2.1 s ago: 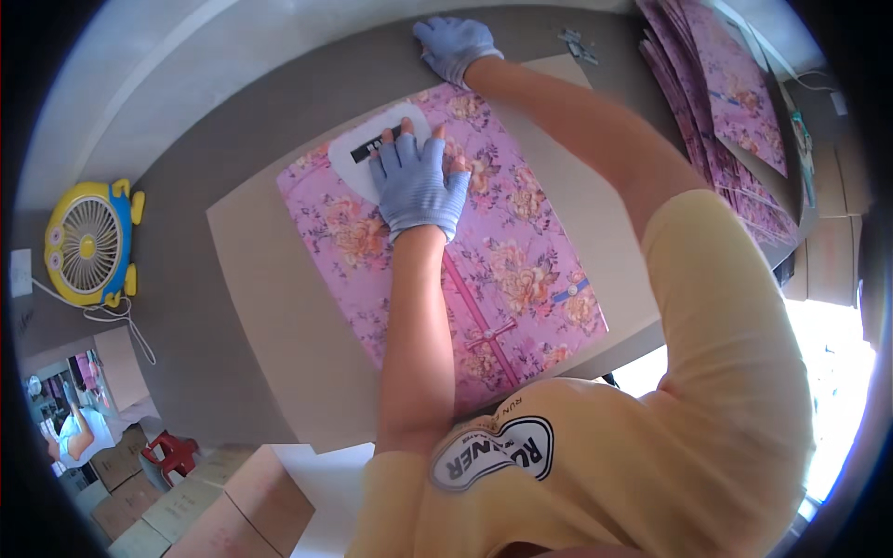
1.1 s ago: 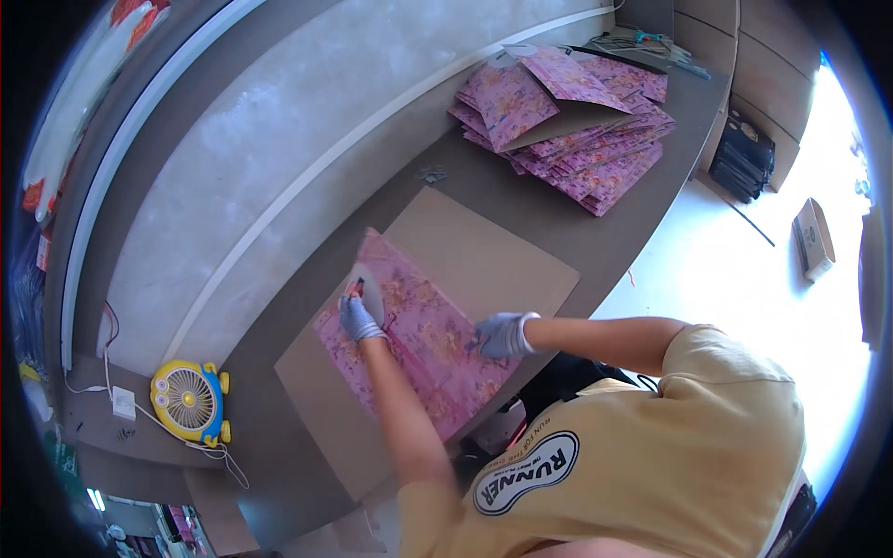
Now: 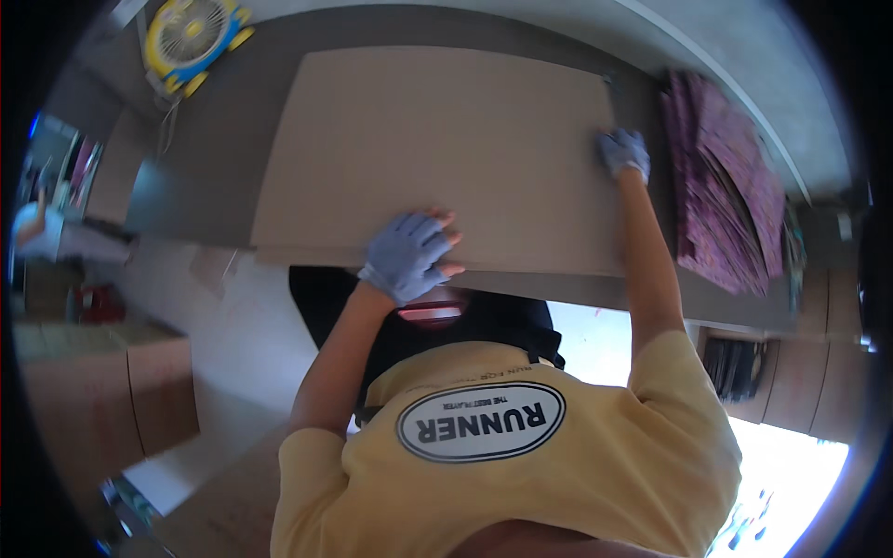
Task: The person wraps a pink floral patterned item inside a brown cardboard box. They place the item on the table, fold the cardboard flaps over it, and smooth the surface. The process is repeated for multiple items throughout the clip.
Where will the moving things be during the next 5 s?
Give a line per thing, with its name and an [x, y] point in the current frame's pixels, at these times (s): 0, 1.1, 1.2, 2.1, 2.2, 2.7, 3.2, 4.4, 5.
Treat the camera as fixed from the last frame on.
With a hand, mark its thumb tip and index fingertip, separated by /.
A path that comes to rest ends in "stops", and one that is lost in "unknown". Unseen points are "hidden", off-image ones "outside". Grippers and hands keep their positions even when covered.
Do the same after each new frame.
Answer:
pink floral shirt-print cardboard sheet: [444, 153] [456, 172] [447, 177] [494, 170] [499, 166] [496, 166] [483, 166] [481, 179] [467, 158]
left hand: [458, 269]/[452, 239] [263, 156]/[257, 146] [249, 155]/[245, 150] [432, 114]/[413, 78] [436, 116]/[412, 83] [457, 113]/[432, 88] [477, 120]/[456, 95] [497, 125]/[474, 100] [494, 232]/[474, 189]
right hand: [601, 135]/[615, 134] [610, 142]/[617, 136] [607, 143]/[613, 137] [613, 144]/[618, 139] [612, 144]/[617, 139] [628, 147]/[635, 140] [604, 142]/[606, 120] [319, 142]/[312, 104] [310, 310]/[272, 285]

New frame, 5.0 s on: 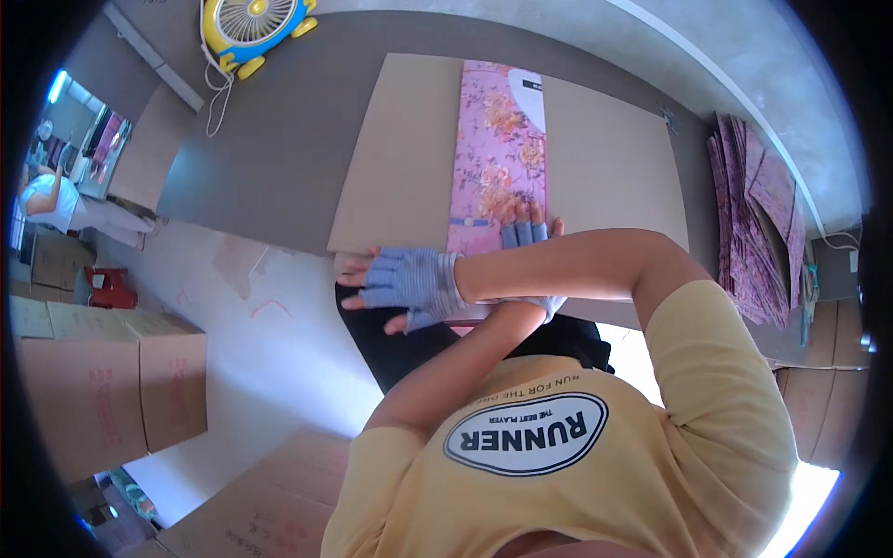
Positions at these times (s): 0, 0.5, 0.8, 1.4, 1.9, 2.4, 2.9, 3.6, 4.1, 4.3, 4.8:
pink floral shirt-print cardboard sheet: [565, 188] [554, 195] [546, 200] [555, 200] [570, 197] [573, 210] [535, 215] [538, 201] [541, 188] [533, 193] [533, 199]
left hand: [571, 259]/[556, 215] [574, 301]/[572, 260] [573, 300]/[569, 272] [565, 306]/[565, 272] [511, 143]/[505, 116] [534, 142]/[515, 122] [517, 113]/[508, 104] [538, 148]/[537, 124] [545, 160]/[536, 128] [541, 164]/[532, 132] [539, 157]/[533, 126]
right hand: [390, 325]/[348, 297] [414, 89]/[415, 63] [425, 41]/[432, 27] [383, 252]/[374, 228] [659, 211]/[675, 193] [714, 187]/[705, 177] [538, 189]/[552, 161] [554, 227]/[562, 189] [570, 211]/[572, 172] [567, 141]/[571, 111] [568, 123]/[574, 101]

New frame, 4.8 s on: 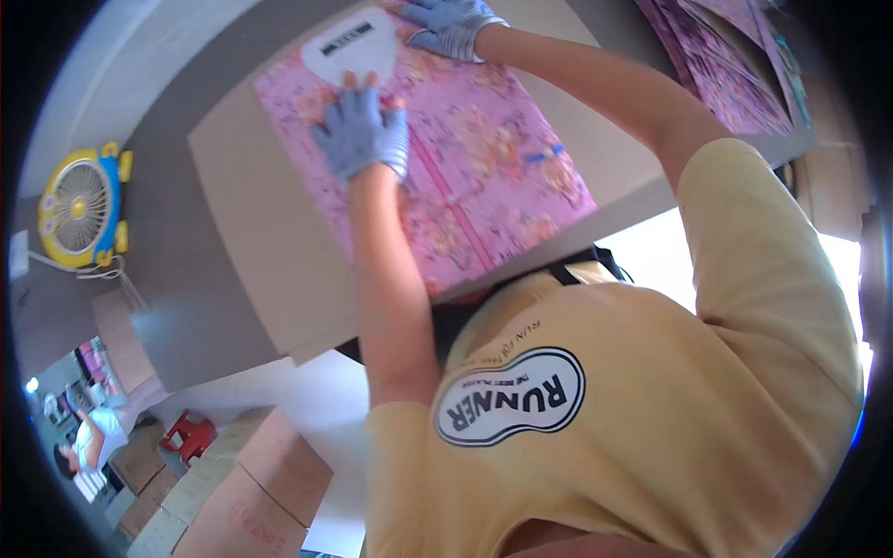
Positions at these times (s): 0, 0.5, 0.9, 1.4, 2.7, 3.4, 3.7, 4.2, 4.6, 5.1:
pink floral shirt-print cardboard sheet: [421, 146] [421, 127] [423, 152] [414, 134] [720, 16] stops
pink floral shirt-print cardboard sheet: [265, 230] [265, 230] [265, 230] [265, 230] [265, 230] [400, 137] [404, 135] [391, 136] [393, 106] [392, 143]
left hand: [394, 103]/[365, 75] [396, 100]/[370, 74] [387, 109]/[370, 80] [381, 96]/[362, 67] [521, 234]/[526, 201] [524, 239]/[525, 209] [524, 237]/[528, 205] [531, 238]/[534, 212] [225, 218]/[195, 231] [209, 242]/[205, 257]
right hand: [402, 37]/[394, 7] [506, 172]/[492, 116] outside [503, 165]/[494, 113] [621, 58]/[622, 26] [547, 22]/[548, 12] [553, 20]/[560, 4] [560, 10]/[558, 2] outside [547, 13]/[556, 2]

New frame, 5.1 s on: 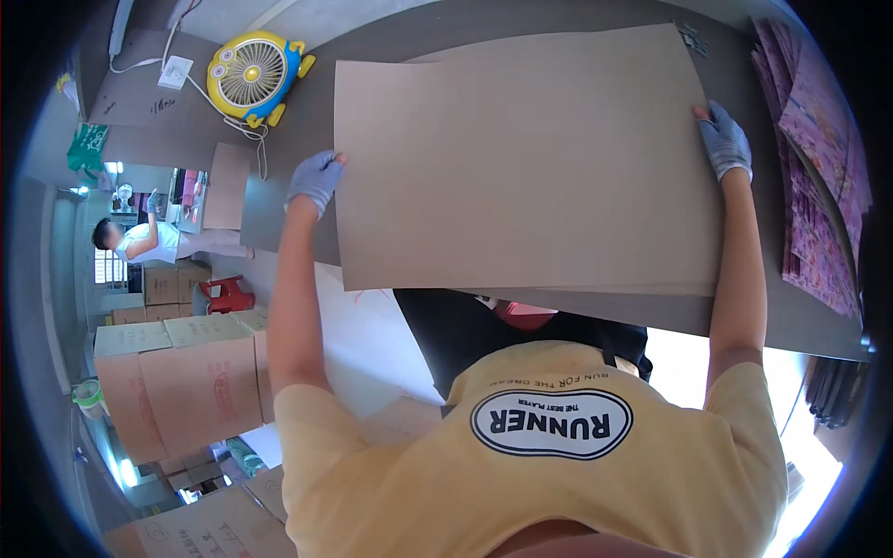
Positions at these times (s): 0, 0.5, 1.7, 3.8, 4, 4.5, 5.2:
pink floral shirt-print cardboard sheet: [530, 167] [568, 164] [553, 165] [557, 170] [554, 174] [575, 159] [574, 181]
left hand: [344, 159]/[335, 167] [504, 115]/[476, 86] [522, 98]/[488, 77] [584, 121]/[548, 90] [575, 106]/[545, 78] [560, 100]/[538, 81] [506, 96]/[494, 76]
right hand: [693, 109]/[707, 101] [694, 109]/[707, 101] [717, 111]/[720, 87] [393, 65]/[388, 40] [392, 70]/[382, 46] [402, 312]/[372, 317] [728, 158]/[738, 152]

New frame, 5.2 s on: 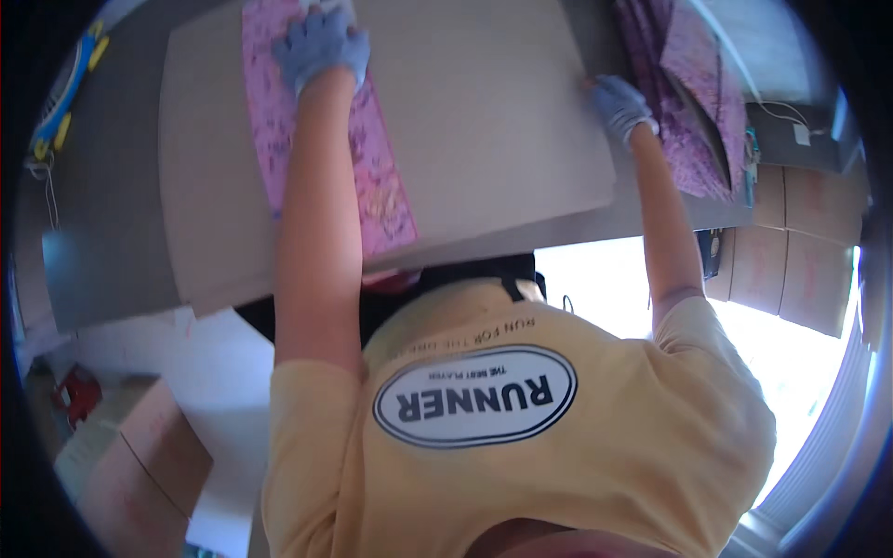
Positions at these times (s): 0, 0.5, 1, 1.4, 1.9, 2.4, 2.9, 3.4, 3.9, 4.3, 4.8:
pink floral shirt-print cardboard sheet: [426, 119] [437, 139] [446, 123] [465, 145] [406, 142] [406, 152] [405, 130] [405, 99] [396, 95] [388, 116] [394, 134]
left hand: [354, 30]/[339, 10] [351, 26]/[331, 7] [354, 27]/[322, 7] [355, 35]/[331, 20] [354, 7]/[341, 4] [382, 18]/outside [386, 28]/outside [405, 45]/[379, 12] [393, 49]/[369, 20] [386, 54]/[373, 20] [379, 42]/[372, 11]
right hand: [589, 86]/[595, 81] [600, 132]/[604, 123] [621, 135]/[616, 129] [654, 98]/[631, 73] [413, 176]/[411, 106] [408, 202]/[390, 143] [439, 223]/[422, 173] [435, 224]/[417, 177] [451, 182]/[453, 126] [424, 7]/outside [441, 82]/[438, 35]

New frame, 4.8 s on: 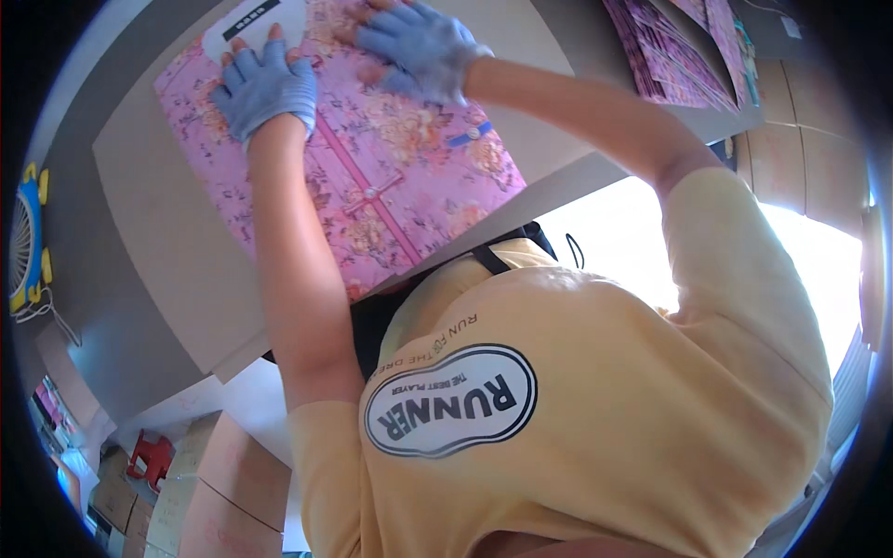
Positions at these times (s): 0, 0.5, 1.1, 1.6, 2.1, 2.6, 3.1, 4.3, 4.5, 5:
pink floral shirt-print cardboard sheet: [342, 139] [346, 122] [348, 138] [343, 111] [349, 110] outside outside outside stops
pink floral shirt-print cardboard sheet: [174, 237] [174, 237] [174, 237] [174, 237] [174, 237] [174, 237] [174, 237] [325, 87] [307, 123] [359, 96]
left hand: [291, 51]/[272, 22] [302, 49]/[275, 25] [301, 54]/[280, 27] [287, 43]/[259, 24] [308, 54]/[279, 31] [230, 78]/[211, 48] [428, 203]/[418, 167] [133, 242]/[112, 259] [116, 277]/[114, 284] [214, 80]/[174, 70]
right hand: [369, 70]/[349, 20] [452, 197]/[441, 125] outside [396, 105]/[374, 49] [494, 129]/[481, 111] [636, 129]/[629, 102] [727, 71]/[742, 72] outside outside outside

